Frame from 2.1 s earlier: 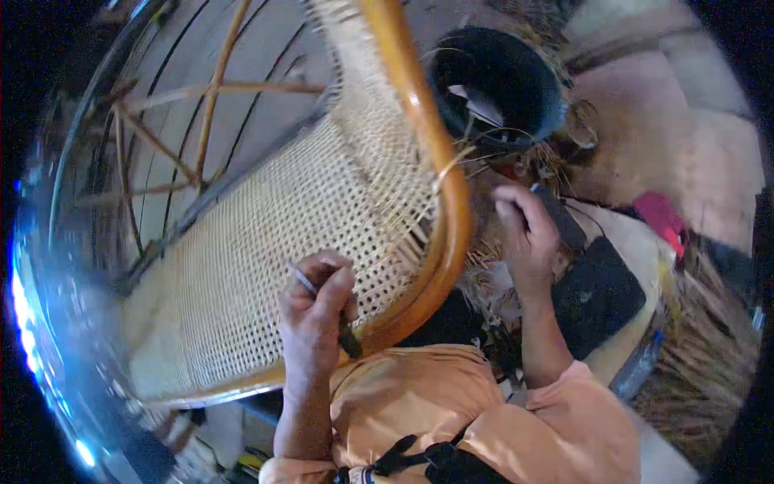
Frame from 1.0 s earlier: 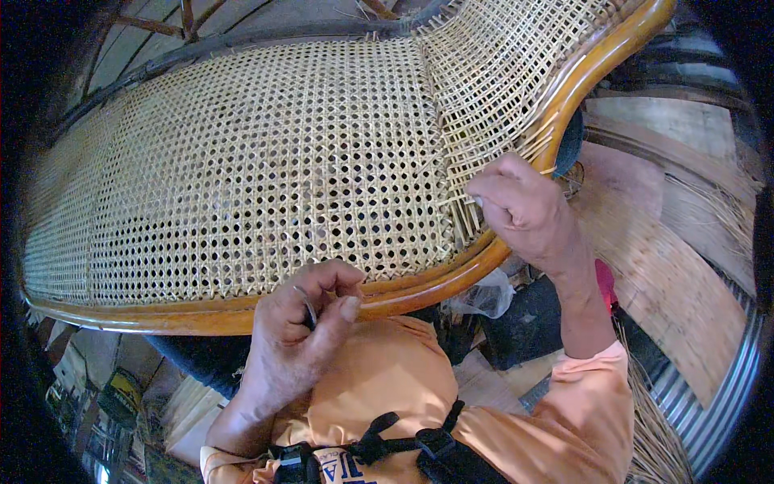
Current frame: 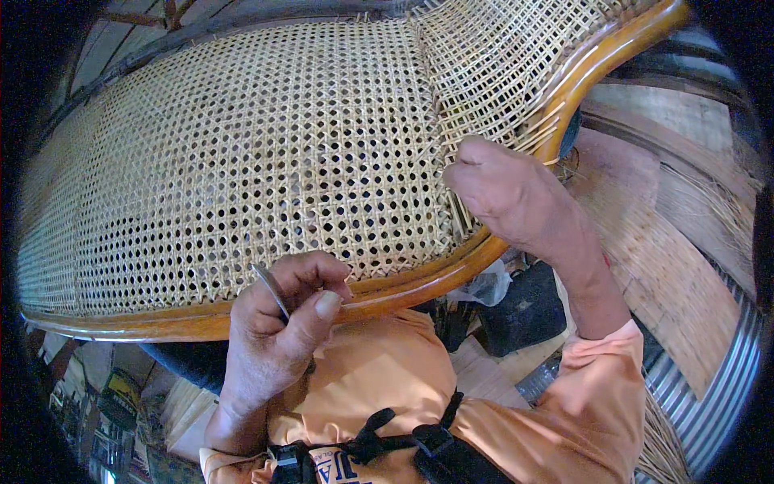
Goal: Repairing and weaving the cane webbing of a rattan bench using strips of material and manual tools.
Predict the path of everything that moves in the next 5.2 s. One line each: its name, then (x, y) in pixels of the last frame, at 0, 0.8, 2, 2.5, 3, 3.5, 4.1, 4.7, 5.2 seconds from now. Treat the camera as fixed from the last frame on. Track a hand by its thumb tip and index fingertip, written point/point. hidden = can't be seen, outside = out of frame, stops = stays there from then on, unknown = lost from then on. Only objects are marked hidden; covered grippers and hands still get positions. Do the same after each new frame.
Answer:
knife with black wrapped handle: (281, 305) (424, 150) (442, 197) (430, 177) (495, 254) (604, 199) (545, 154) stops
short cane strip: (547, 162) (521, 172) (554, 175) (546, 180) (544, 166) stops
left hand: (333, 300)/(338, 270) (450, 181)/(423, 185) (431, 208)/(423, 194) (433, 198)/(405, 196) (475, 342)/(506, 272) (443, 304)/(451, 244) (446, 305)/(463, 245) (443, 307)/(457, 244) (442, 307)/(456, 245)
right hand: (472, 195)/(468, 187) (550, 171)/(557, 162) (631, 125)/(628, 108) (661, 136)/(659, 119) (526, 315)/(425, 256) (631, 209)/(634, 155) (500, 123)/(521, 132) (528, 125)/(540, 126) (514, 124)/(530, 139)

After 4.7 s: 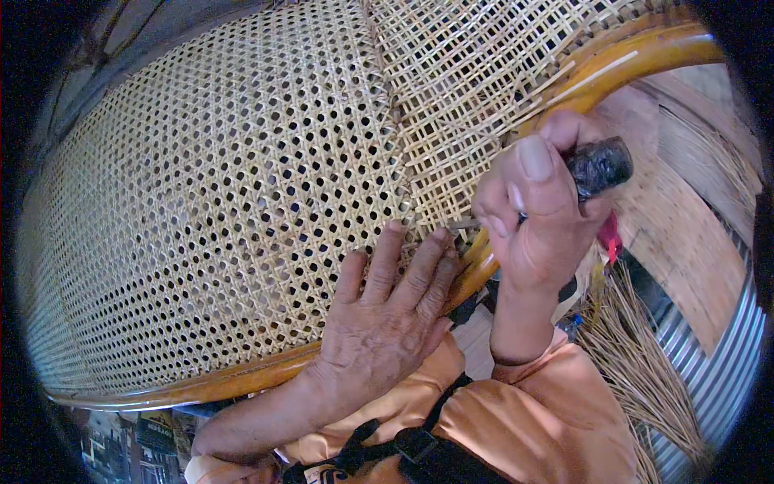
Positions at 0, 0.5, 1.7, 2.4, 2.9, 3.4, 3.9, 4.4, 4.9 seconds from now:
knife with black wrapped handle: (571, 179) (563, 178) (576, 166) (616, 192) (611, 176) (630, 214) (569, 204) (603, 236) (526, 252)
left hand: (439, 324)/(447, 259) (438, 324)/(445, 259) (444, 318)/(437, 238) (443, 320)/(437, 244) (443, 319)/(435, 240) (436, 326)/(430, 255) (413, 332)/(412, 272) (415, 336)/(412, 272) (431, 299)/(408, 229)
right hand: (532, 140)/(548, 131) (511, 132)/(533, 147) (512, 138)/(545, 147) (564, 142)/(583, 145) (589, 130)/(602, 130) (636, 172)/(627, 168) (501, 168)/(536, 141) (610, 227)/(600, 174) (520, 253)/(532, 225)

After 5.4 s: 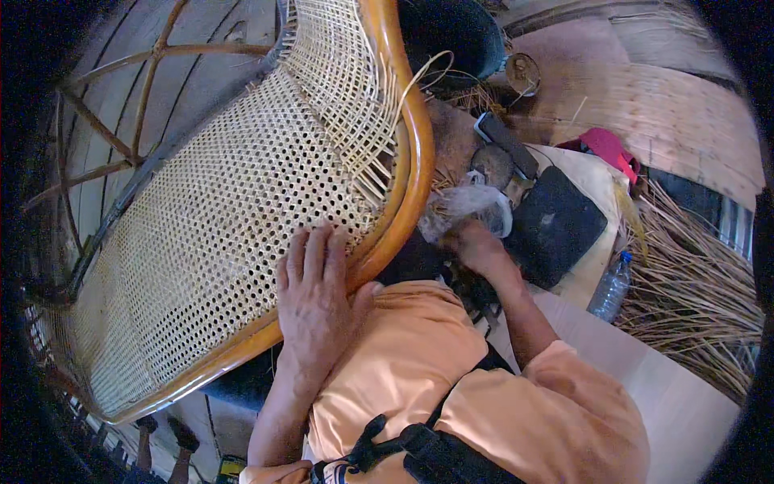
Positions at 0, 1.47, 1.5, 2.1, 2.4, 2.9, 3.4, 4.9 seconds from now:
short cane strip: (409, 87) (409, 87) (409, 87) (409, 87) (409, 87) (409, 87) (409, 87) (453, 50)
metal scissors: hidden hidden hidden hidden hidden hidden (493, 301) (505, 216)
left hand: (370, 281)/(340, 230) (376, 284)/(343, 235) (376, 283)/(343, 234) (377, 284)/(344, 234) (378, 285)/(346, 236) (372, 282)/(342, 234) (356, 282)/(334, 237) (438, 66)/(427, 63)
right hand: (452, 234)/(451, 224) (359, 159)/(358, 155) (358, 160)/(359, 154) (356, 168)/(357, 160) (354, 175)/(363, 167) (462, 171)/(460, 162) (487, 220)/(487, 213) (487, 226)/(489, 224)

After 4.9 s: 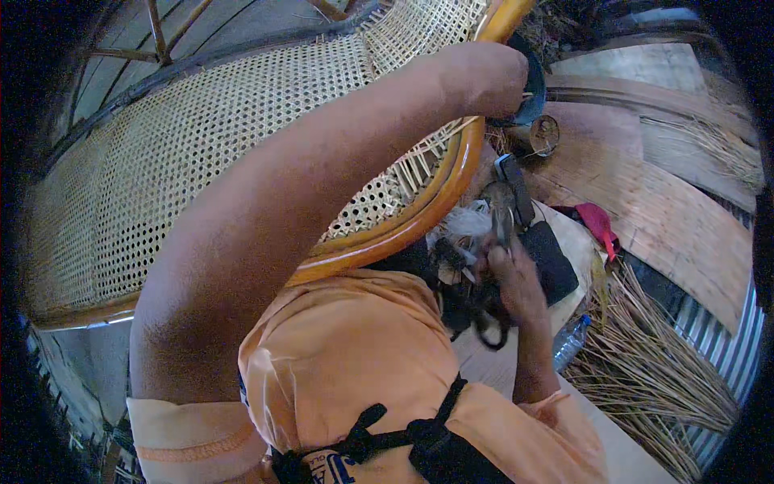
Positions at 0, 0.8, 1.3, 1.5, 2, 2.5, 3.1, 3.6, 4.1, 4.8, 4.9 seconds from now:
rattan bench with cane webbing: (193, 157) (193, 157) (193, 157) (130, 93) (100, 187) hidden hidden hidden hidden hidden hidden
metal scissors: (499, 248) (490, 162) (456, 253) hidden hidden hidden hidden hidden hidden hidden hidden
long cane strand: hidden hidden hidden hidden (488, 168) (442, 210) (595, 112) hidden hidden hidden hidden
left hand: (507, 103)/(497, 96) (524, 100)/(511, 91) (459, 270)/(454, 258) (396, 284)/(401, 258) (287, 296)/(291, 262) (175, 33)/(155, 1) unknown
right hand: (487, 249)/(486, 249) (468, 159)/(487, 166) (473, 248)/(459, 231) (511, 192)/(500, 187) (506, 193)/(496, 184) (488, 294)/(483, 285) (621, 196)/(601, 183) (413, 306)/(413, 307) (496, 284)/(495, 287) (573, 176)/(569, 181) (593, 113)/(588, 119)

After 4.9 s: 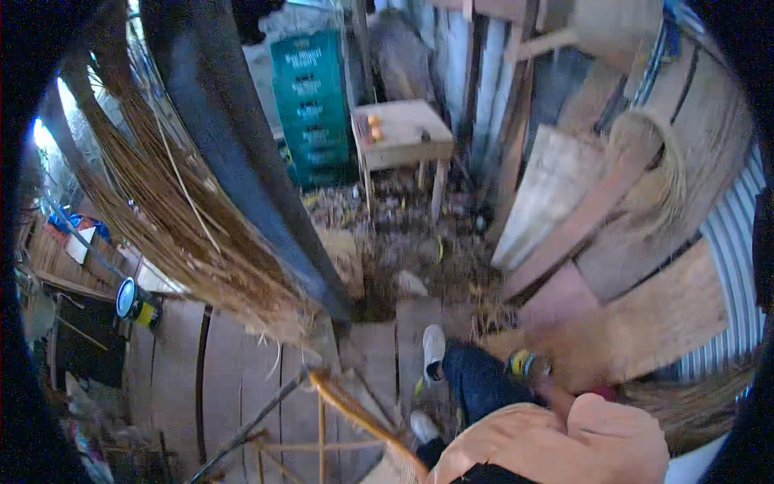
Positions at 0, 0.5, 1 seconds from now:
left hand: outside/(331, 481) (252, 215)/(211, 216) (223, 197)/(195, 236)
right hand: (527, 378)/(528, 378) (485, 264)/(485, 267) (501, 268)/(502, 271)

